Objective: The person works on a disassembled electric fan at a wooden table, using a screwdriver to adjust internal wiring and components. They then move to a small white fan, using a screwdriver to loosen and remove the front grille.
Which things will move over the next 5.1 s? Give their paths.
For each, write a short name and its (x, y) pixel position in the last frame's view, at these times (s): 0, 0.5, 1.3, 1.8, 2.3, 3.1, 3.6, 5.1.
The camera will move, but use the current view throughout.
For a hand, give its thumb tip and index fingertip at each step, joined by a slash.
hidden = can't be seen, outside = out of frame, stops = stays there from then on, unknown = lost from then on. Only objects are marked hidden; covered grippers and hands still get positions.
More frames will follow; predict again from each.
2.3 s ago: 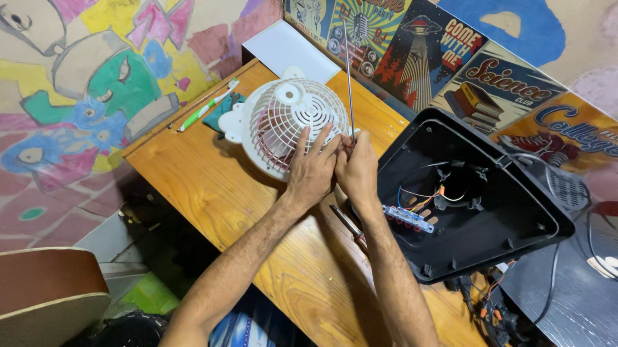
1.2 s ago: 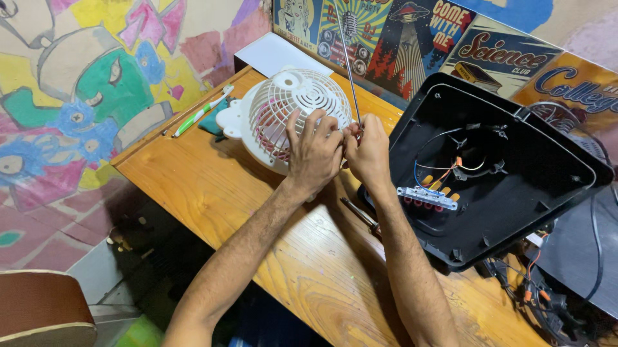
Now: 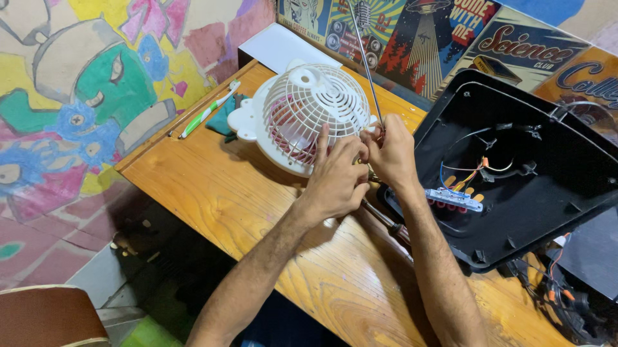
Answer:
long red-handled screwdriver: (373, 89) (378, 86) (407, 88) (400, 89) (366, 90) (277, 169) (254, 177) (254, 184)
left hand: (364, 185)/(359, 181) (365, 179)/(362, 179) (360, 187)/(360, 184) (364, 183)/(363, 181) (337, 191)/(330, 195) (265, 190)/(253, 192) (240, 177)/(234, 167) (272, 147)/(254, 118)
right hand: (364, 133)/(380, 134) (365, 124)/(383, 127) (388, 119)/(405, 128) (390, 116)/(400, 127) (371, 125)/(381, 133) (296, 185)/(300, 179) (275, 193)/(280, 188) (328, 114)/(343, 87)

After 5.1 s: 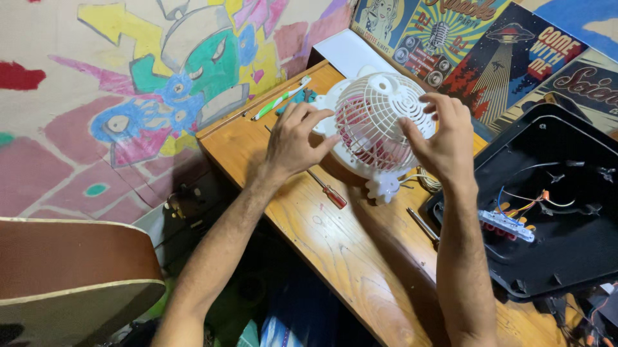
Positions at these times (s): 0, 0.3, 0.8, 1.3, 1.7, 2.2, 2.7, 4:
left hand: (340, 143)/(331, 113) (374, 165)/(389, 78) (375, 160)/(392, 76) (378, 156)/(389, 82) (384, 157)/(389, 84) (385, 149)/(383, 88) (388, 147)/(379, 87) (398, 157)/(400, 149)
right hand: (402, 123)/(424, 101) (397, 150)/(431, 81) (394, 157)/(429, 85) (397, 150)/(431, 81) (401, 149)/(428, 84) (413, 130)/(442, 87) (393, 176)/(427, 163) (390, 174)/(422, 159)

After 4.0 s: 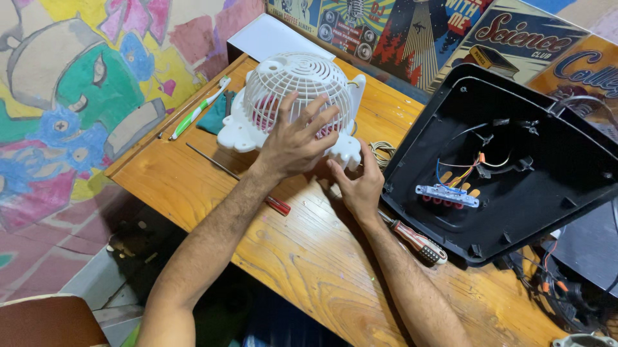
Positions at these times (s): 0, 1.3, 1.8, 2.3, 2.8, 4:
left hand: (331, 143)/(330, 134) (330, 127)/(335, 113) (327, 114)/(335, 98) (328, 133)/(335, 122) (277, 109)/(253, 77) (270, 143)/(258, 135)
right hand: (329, 162)/(356, 138) (337, 163)/(360, 140) (339, 160)/(370, 135) (335, 159)/(363, 132) (336, 160)/(357, 136) (321, 105)/(314, 71)

